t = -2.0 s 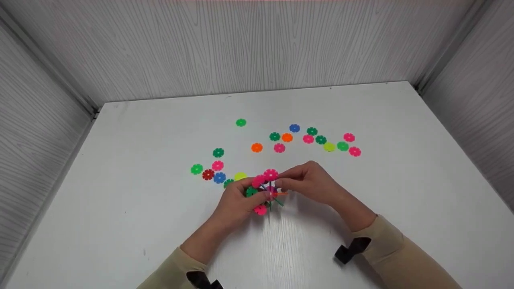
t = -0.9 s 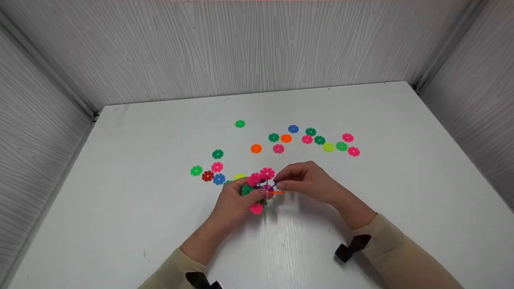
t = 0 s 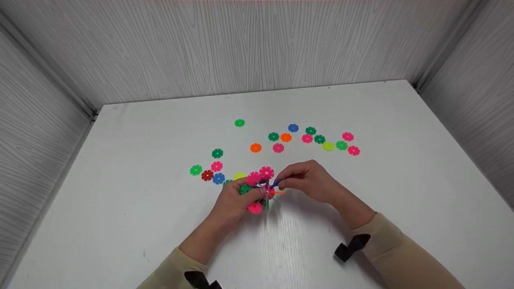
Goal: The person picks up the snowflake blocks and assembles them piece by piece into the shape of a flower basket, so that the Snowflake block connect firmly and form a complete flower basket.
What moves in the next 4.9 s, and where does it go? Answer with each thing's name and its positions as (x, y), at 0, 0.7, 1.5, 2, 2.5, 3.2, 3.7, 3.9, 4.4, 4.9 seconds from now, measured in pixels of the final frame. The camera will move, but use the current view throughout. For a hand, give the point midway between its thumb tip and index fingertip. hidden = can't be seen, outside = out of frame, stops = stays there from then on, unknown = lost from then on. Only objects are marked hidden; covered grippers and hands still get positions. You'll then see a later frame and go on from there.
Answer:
purple snowflake block: (276, 183) (274, 184) (275, 181) (273, 182) (269, 181) (264, 178) (266, 181) (264, 183) (265, 185) (270, 188)
pink snowflake block: (278, 148) (278, 148) (278, 148) (278, 148) (278, 148) (281, 154) (274, 170) (271, 174) (266, 179) (270, 177)
right hand: (274, 178) (269, 178) (273, 175) (268, 177) (278, 158) (276, 151) (272, 163) (268, 168) stops

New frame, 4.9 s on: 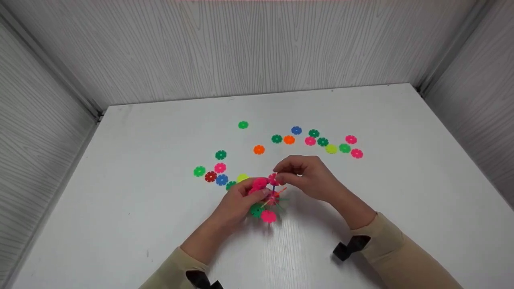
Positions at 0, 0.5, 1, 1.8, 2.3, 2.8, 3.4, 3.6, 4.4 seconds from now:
pink snowflake block: (274, 179) (269, 184) (266, 183) (261, 178) (259, 179) (260, 182) hidden hidden hidden
orange snowflake block: (289, 140) (289, 140) (288, 139) (282, 173) (275, 175) (272, 183) (272, 185) (271, 183) (261, 179)
pink snowflake block: (310, 140) (310, 140) (310, 140) (310, 140) (310, 140) (310, 140) (310, 140) (306, 144) (296, 156)
right hand: (270, 173) (287, 145) (283, 135) (276, 169) (271, 171) (267, 179) (269, 170) (285, 147) (291, 151)

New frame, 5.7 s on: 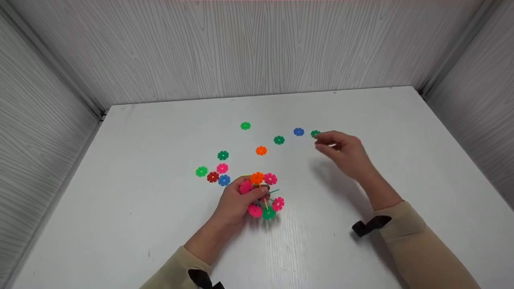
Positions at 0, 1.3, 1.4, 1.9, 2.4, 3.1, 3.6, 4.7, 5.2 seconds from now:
multicolored snowflake block basket: (263, 196) (263, 194) (263, 195) (260, 194) (268, 175) (260, 187) (262, 194) (264, 199) (266, 202)
orange snowflake block: (257, 177) (254, 178) (254, 178) (251, 178) (264, 161) (255, 198) (254, 208) (254, 213) (255, 217)
pink snowflake block: (271, 179) (267, 176) (267, 177) (264, 175) (277, 160) (268, 196) (267, 208) hidden hidden
yellow snowflake block: hidden (278, 180) (278, 180) (274, 181) (284, 164) (276, 187) (276, 200) (274, 213) (275, 217)
orange snowflake block: (261, 150) (261, 150) (261, 150) (261, 150) (261, 150) (261, 150) (261, 150) (286, 169) (277, 183)
left hand: (260, 181) (261, 181) (261, 181) (259, 180) (254, 166) (249, 164) (258, 176) (266, 183) (268, 186)
right hand: (310, 141) (275, 176) (275, 176) (271, 179) (281, 165) (276, 183) (276, 150) (279, 162) (273, 177)

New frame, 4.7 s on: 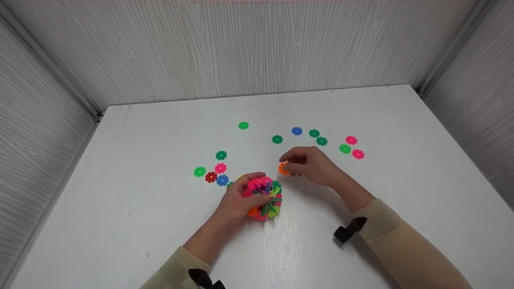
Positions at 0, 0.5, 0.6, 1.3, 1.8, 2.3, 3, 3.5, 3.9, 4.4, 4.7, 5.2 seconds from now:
yellow snowflake block: (273, 212) (273, 216) (273, 217) (271, 220) (273, 214) (276, 206) (276, 203) (273, 204) (274, 203) (277, 205) (278, 204) (278, 201)
orange snowflake block: (284, 169) (275, 183) (275, 183) (271, 187) (268, 180) (259, 175) (258, 174) (259, 176) (260, 175) (256, 181) stops
dark green snowflake block: (277, 139) (277, 139) (277, 139) (277, 139) (277, 139) (276, 143) (281, 171) (273, 179) (272, 178) stops
right hand: (278, 162) (271, 176) (271, 176) (267, 181) (276, 150) (273, 138) (277, 162) (269, 174) (268, 174) (285, 149) (316, 131) (315, 144)

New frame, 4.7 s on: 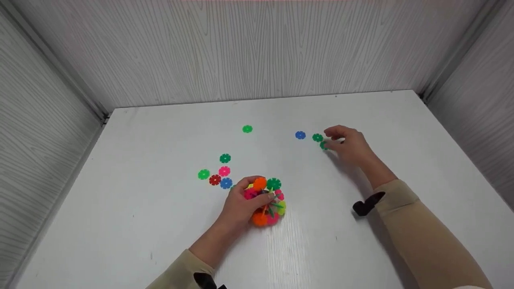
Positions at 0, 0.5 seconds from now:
right hand: (320, 135) (318, 148)

